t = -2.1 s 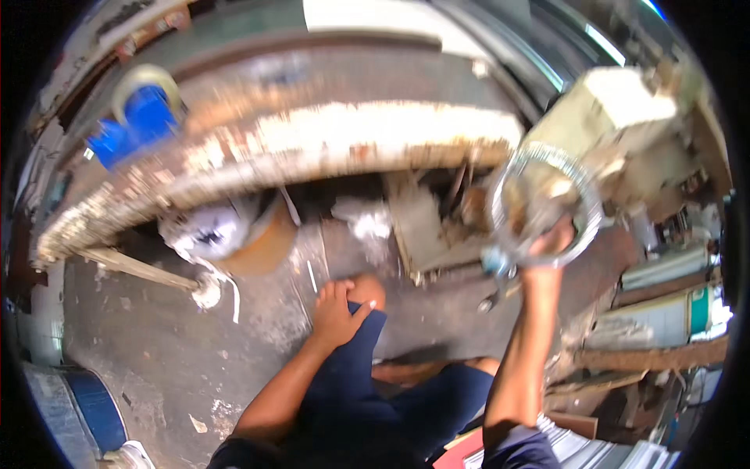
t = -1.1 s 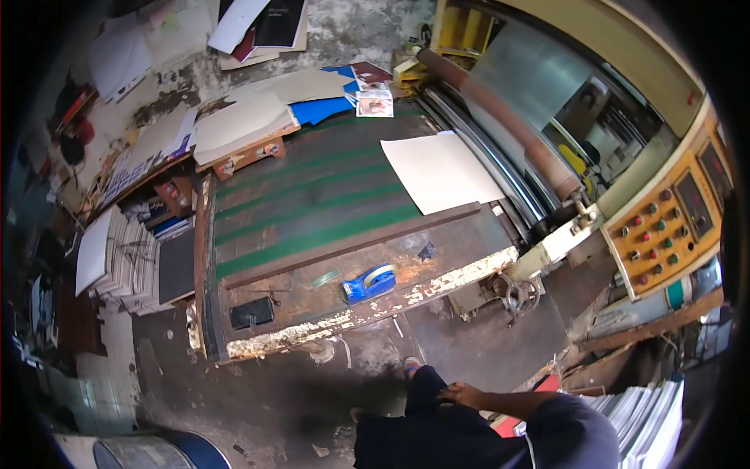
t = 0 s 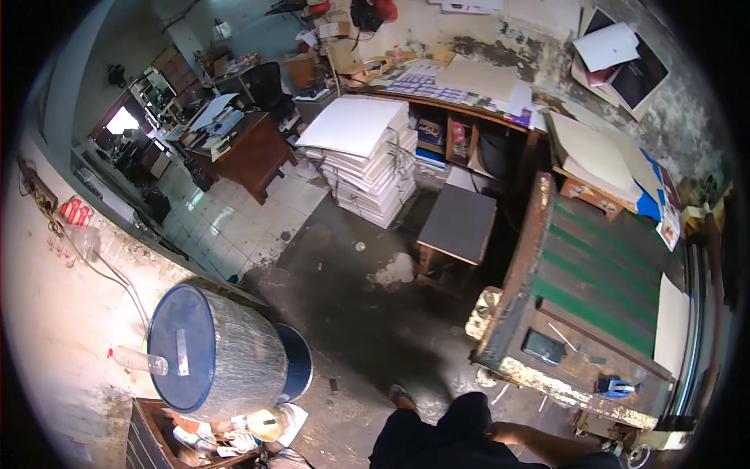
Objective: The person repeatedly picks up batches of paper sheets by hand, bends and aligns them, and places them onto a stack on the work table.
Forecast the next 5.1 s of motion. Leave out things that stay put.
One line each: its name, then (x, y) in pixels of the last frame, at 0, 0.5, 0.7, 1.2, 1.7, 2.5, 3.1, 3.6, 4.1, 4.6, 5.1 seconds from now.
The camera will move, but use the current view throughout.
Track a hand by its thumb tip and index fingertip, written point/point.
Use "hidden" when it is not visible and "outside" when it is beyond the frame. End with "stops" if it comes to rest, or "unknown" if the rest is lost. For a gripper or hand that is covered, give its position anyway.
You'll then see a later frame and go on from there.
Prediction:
batch of grey-backed paper sheets: (349, 125) (349, 125) (349, 125) (349, 125) (349, 125) (349, 128) (350, 119) (352, 120) (332, 65) (352, 134) (352, 131)
left hand: (333, 417)/(334, 418) (318, 349)/(322, 352) (310, 329)/(316, 334) (284, 260)/(293, 267) (257, 235)/(260, 246) (313, 154)/(320, 146) (341, 115)/(332, 120) (333, 133)/(324, 136) (326, 55)/(311, 58) (340, 107)/(332, 108) (340, 112)/(342, 113)
right hand: (484, 443)/(485, 445) (415, 342)/(430, 349) (397, 282)/(409, 288) (364, 187)/(374, 194) (361, 191)/(365, 198) (339, 162)/(343, 154) (356, 116)/(367, 122) (347, 137)/(357, 144) (343, 51)/(354, 55) (390, 109)/(401, 115) (388, 107)/(392, 109)

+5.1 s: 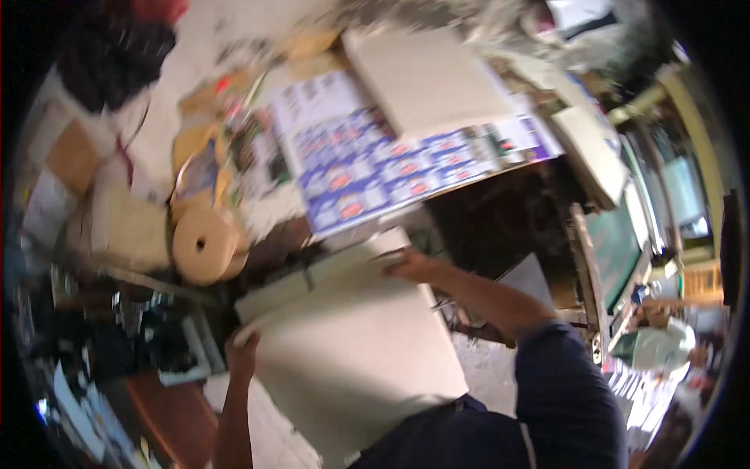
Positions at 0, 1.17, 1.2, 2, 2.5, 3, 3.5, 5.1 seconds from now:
batch of grey-backed paper sheets: (357, 358) (339, 357) (339, 357) (344, 354) (341, 342) (347, 365) (348, 350) (386, 386)
left hand: (259, 335)/(252, 328) (283, 428)/(266, 428) (294, 447)/(278, 447) (336, 456)/(333, 454) (396, 415)/(392, 408) (401, 414)/(391, 411) (397, 415)/(383, 414) outside
right hand: (380, 276)/(373, 265) (439, 331)/(446, 315) (448, 347)/(453, 332) (460, 361)/(459, 358) (469, 330)/(467, 327) (428, 396)/(427, 379) (417, 392)/(414, 381) (491, 326)/(491, 340)

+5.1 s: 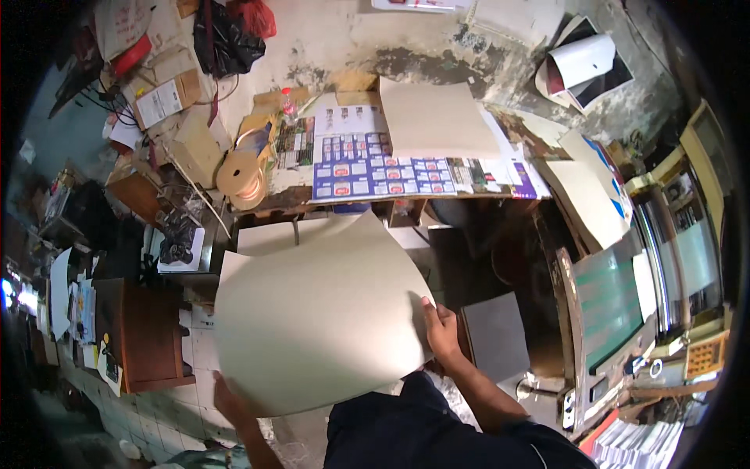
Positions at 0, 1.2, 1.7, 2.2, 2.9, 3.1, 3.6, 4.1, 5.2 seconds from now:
batch of grey-backed paper sheets: (319, 319) (480, 93) (432, 130) (436, 121) (441, 121) (435, 118) (417, 145) (426, 158) (461, 153)
pile of grey-backed paper sheets: (434, 120) hidden hidden hidden hidden hidden (422, 145) (434, 152) (459, 154)
left hand: (222, 374)/(231, 373) (399, 78)/(411, 85) (388, 141)/(385, 153) (403, 162)/(390, 133) (376, 152)/(367, 159) (391, 175)/(389, 178) (424, 246)/(422, 249) (424, 230)/(418, 237) unknown
right hand: (426, 301)/(427, 323) (580, 138)/(566, 135) (493, 153)/(497, 162) (495, 169)/(498, 162) (488, 150)/(487, 159) (483, 119)/(480, 126) (460, 98)/(452, 102) (495, 146)/(486, 155) (485, 149)/(487, 169)

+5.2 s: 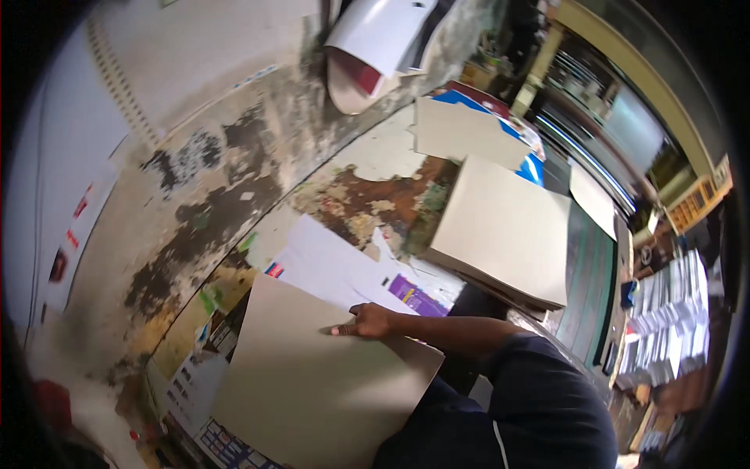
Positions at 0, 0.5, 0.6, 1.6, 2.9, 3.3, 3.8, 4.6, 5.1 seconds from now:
batch of grey-backed paper sheets: (316, 381) (459, 259) (491, 234) (517, 227) (512, 231) stops
pile of grey-backed paper sheets: (316, 386) (448, 267) (479, 241) (503, 231) hidden hidden hidden hidden hidden
right hand: (335, 331)/(356, 323) (527, 257)/(521, 266) (556, 239)/(545, 251) (559, 231)/(545, 253) (432, 452)/(438, 453) (469, 463)/(471, 461) (521, 457)/(523, 456) outside outside

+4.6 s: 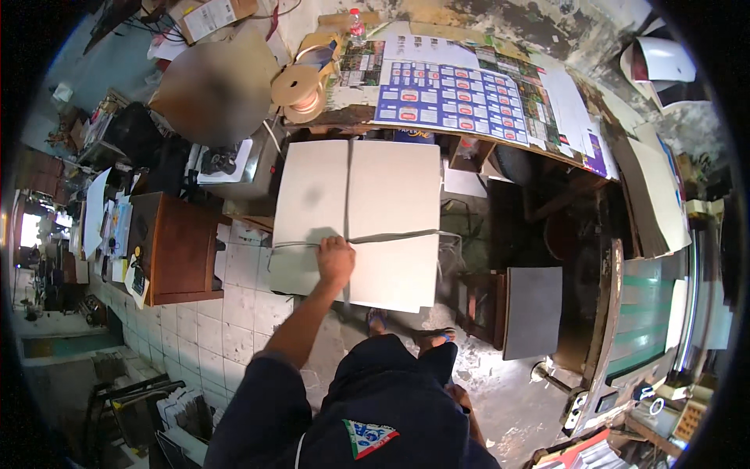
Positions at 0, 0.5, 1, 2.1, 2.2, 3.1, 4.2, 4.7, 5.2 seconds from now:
dark binding strap: (347, 240) (354, 260) (386, 294) (452, 246) (451, 242) hidden hidden hidden hidden
single white and grey sheet: (357, 223) (357, 223) (357, 223) (354, 226) (353, 226) (214, 141) (380, 235) (349, 194) (360, 228)
left hand: (349, 246)/(341, 244) (362, 272)/(354, 273) (445, 341)/(447, 334) (414, 324)/(404, 295) (409, 316)/(402, 292) (112, 265)/(110, 256) (353, 283)/(353, 268) (254, 278)/(258, 268) (288, 315)/(256, 282)
right hand: (444, 386)/(448, 391) (416, 358)/(424, 362) (424, 310)/(426, 306) (466, 254)/(468, 250) (458, 268)/(458, 268) (412, 278)/(444, 266) (437, 261)/(414, 254) (448, 273)/(437, 264) (459, 280)/(471, 256)

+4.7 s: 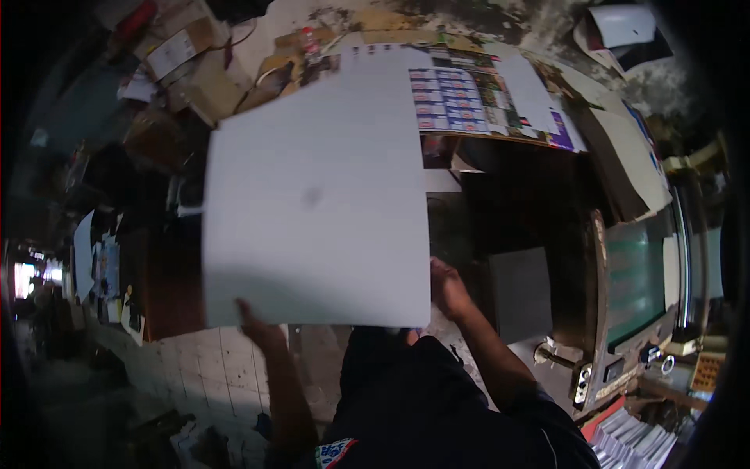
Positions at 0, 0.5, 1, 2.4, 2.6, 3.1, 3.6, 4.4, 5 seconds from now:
single white and grey sheet: (319, 205) (335, 237) (332, 231) hidden hidden hidden hidden hidden hidden
batch of white paper sheets: (283, 223) (283, 223) (262, 210) (254, 209) (251, 216) (182, 141) (236, 147) (313, 181) (380, 197)
left hand: (239, 300)/(242, 290) (279, 332)/(243, 304) (283, 318)/(264, 289) (287, 253)/(263, 250) (291, 254)/(266, 249) (291, 198)/(279, 183) (275, 220)/(244, 182) (282, 319)/(254, 285) (287, 361)/(289, 370)
right hand: (426, 267)/(414, 260) (441, 273)/(449, 248) (414, 162)/(395, 143) (364, 167)/(366, 145) (363, 180)/(369, 157) (338, 189)/(346, 174) (357, 178)/(350, 156) (406, 164)/(392, 156) (383, 165)/(376, 169)

